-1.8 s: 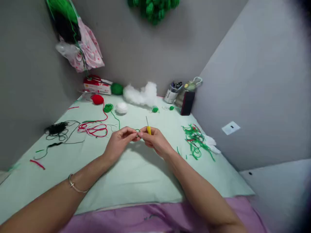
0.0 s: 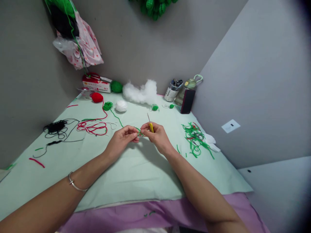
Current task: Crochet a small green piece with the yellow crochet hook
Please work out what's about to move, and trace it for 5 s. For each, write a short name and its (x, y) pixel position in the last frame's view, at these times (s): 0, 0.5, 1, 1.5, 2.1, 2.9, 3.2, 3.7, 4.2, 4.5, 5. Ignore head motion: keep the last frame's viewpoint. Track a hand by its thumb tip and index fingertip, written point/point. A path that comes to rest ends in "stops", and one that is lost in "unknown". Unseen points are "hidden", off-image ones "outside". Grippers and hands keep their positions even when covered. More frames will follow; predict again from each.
yellow crochet hook: (151, 127) (148, 130) (162, 129) (172, 151) (175, 170) (175, 154) (176, 153) (184, 163) (175, 175) (178, 158) (180, 154)
small green crochet piece: (139, 131) (136, 130) (137, 132) (141, 141) (149, 151) (154, 156) (155, 157) (157, 157) (155, 159) (156, 159) (158, 157)
left hand: (141, 132)/(138, 133) (141, 135)/(137, 136) (138, 129)/(136, 132) (143, 139)/(140, 143) (151, 150)/(147, 153) (155, 156)/(150, 162) (138, 134)/(143, 148) (155, 152)/(160, 144) (158, 155)/(158, 145) (158, 157)/(158, 145) (162, 167)/(160, 144)
right hand: (139, 130)/(142, 130) (136, 131)/(139, 134) (164, 117)/(154, 129) (161, 149)/(156, 145) (159, 159)/(151, 152) (162, 153)/(158, 152) (164, 153)/(159, 154) (168, 158)/(165, 158) (160, 163)/(157, 154) (165, 154)/(160, 154) (168, 151)/(164, 152)

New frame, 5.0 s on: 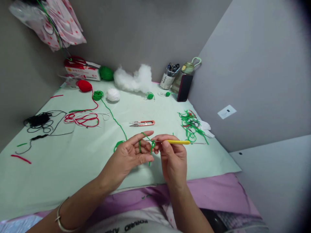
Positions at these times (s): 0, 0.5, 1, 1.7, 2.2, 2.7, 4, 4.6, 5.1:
yellow crochet hook: (176, 142) (177, 146) (178, 145) (173, 167) (180, 149) (185, 149) (169, 168) (183, 145) (187, 155)
left hand: (156, 156)/(154, 133) (156, 144)/(153, 130) (154, 145)/(153, 130) (152, 144)/(154, 135) (153, 145)/(152, 137) (154, 146)/(153, 139) (157, 146)/(155, 137) (153, 145)/(154, 139) (155, 147)/(154, 137)
right hand: (163, 139)/(158, 140) (160, 143)/(155, 142) (164, 141)/(158, 142) (157, 152)/(150, 147) (164, 145)/(158, 145) (168, 146)/(163, 145) (155, 153)/(150, 147) (170, 145)/(162, 146) (169, 149)/(162, 148)

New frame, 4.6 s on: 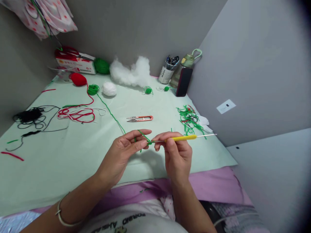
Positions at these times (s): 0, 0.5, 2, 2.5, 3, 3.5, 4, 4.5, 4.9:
yellow crochet hook: (182, 138) (186, 149) (164, 168) (181, 140) (178, 154) (168, 163) (178, 145) (159, 170) (180, 148)
left hand: (150, 139)/(151, 133) (151, 141)/(150, 131) (154, 139)/(155, 133) (151, 142)/(153, 134) (150, 141)/(154, 135) (154, 139)/(153, 131) (154, 143)/(154, 130) (153, 141)/(154, 131) (157, 144)/(157, 133)
right hand: (168, 138)/(159, 140) (166, 143)/(159, 141) (155, 148)/(148, 143) (165, 139)/(158, 140) (162, 145)/(154, 144) (153, 147)/(147, 142) (162, 140)/(155, 140) (152, 150)/(143, 146) (162, 143)/(156, 142)

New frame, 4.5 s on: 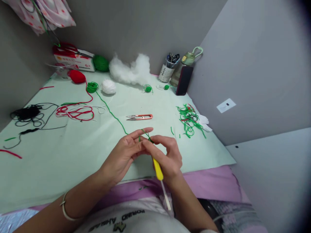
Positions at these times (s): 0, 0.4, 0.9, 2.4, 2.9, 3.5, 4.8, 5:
yellow crochet hook: (158, 168) (180, 147) (184, 139) (183, 140) (178, 163) (182, 143) stops
right hand: (151, 148)/(142, 144) (162, 141)/(155, 140) (169, 136)/(161, 138) (169, 137)/(161, 138) (158, 149)/(151, 144) (165, 140)/(157, 140) (166, 141)/(160, 141) (166, 141)/(161, 142)

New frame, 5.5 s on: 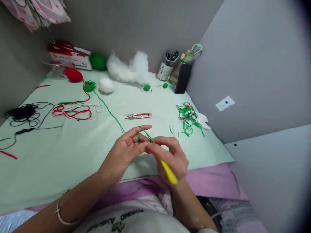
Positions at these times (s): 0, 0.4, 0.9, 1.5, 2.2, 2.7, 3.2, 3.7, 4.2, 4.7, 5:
yellow crochet hook: (168, 170) (181, 145) (173, 158) (181, 143) (180, 137) (180, 159) (172, 154) (184, 142) (170, 149) (168, 139) (169, 136)
left hand: (153, 140)/(151, 127) (154, 141)/(155, 130) (155, 139)/(157, 131) (154, 141)/(150, 128) (151, 139)/(152, 130) (151, 139)/(155, 131) (153, 138)/(154, 129) (150, 137)/(151, 133) (154, 142)/(151, 126) (151, 138)/(151, 127) (153, 144)/(154, 131)
right hand: (152, 150)/(144, 147) (165, 140)/(158, 141) (156, 145)/(152, 140) (164, 139)/(160, 139) (168, 135)/(161, 138) (161, 147)/(154, 143) (154, 145)/(149, 140) (170, 138)/(165, 138) (151, 144)/(150, 141) (153, 138)/(158, 138) (158, 134)/(162, 134)

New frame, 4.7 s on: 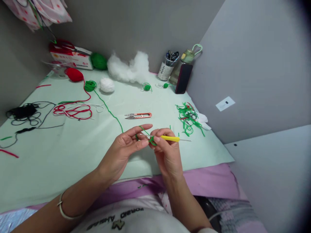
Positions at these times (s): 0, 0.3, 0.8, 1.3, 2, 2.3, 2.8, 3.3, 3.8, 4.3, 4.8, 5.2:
yellow crochet hook: (168, 138) (169, 135) (169, 134) (168, 137) (169, 142) (169, 142) (172, 140) (174, 132) (184, 143) (164, 157) (176, 136) (176, 136)
small green crochet piece: (153, 140) (155, 139) (154, 135) (146, 134) (142, 134) (143, 134) (143, 136) (141, 138) (143, 136) (145, 138) stops
left hand: (151, 137)/(151, 126) (153, 143)/(154, 131) (145, 136)/(149, 124) (142, 132)/(143, 123) (145, 136)/(137, 121) (143, 133)/(141, 126) (144, 135)/(140, 119) (142, 135)/(143, 121) (144, 134)/(146, 125) (147, 134)/(150, 127) (147, 137)/(149, 125) (145, 137)/(148, 124)
right hand: (153, 137)/(158, 138) (158, 133)/(161, 133) (158, 131)/(161, 131) (152, 132)/(151, 131) (147, 135)/(150, 134) (147, 135)/(150, 134) (154, 136)/(149, 134) (162, 132)/(153, 134) (163, 139)/(155, 136) (151, 143)/(144, 138) (160, 134)/(154, 134) (160, 134)/(152, 134)

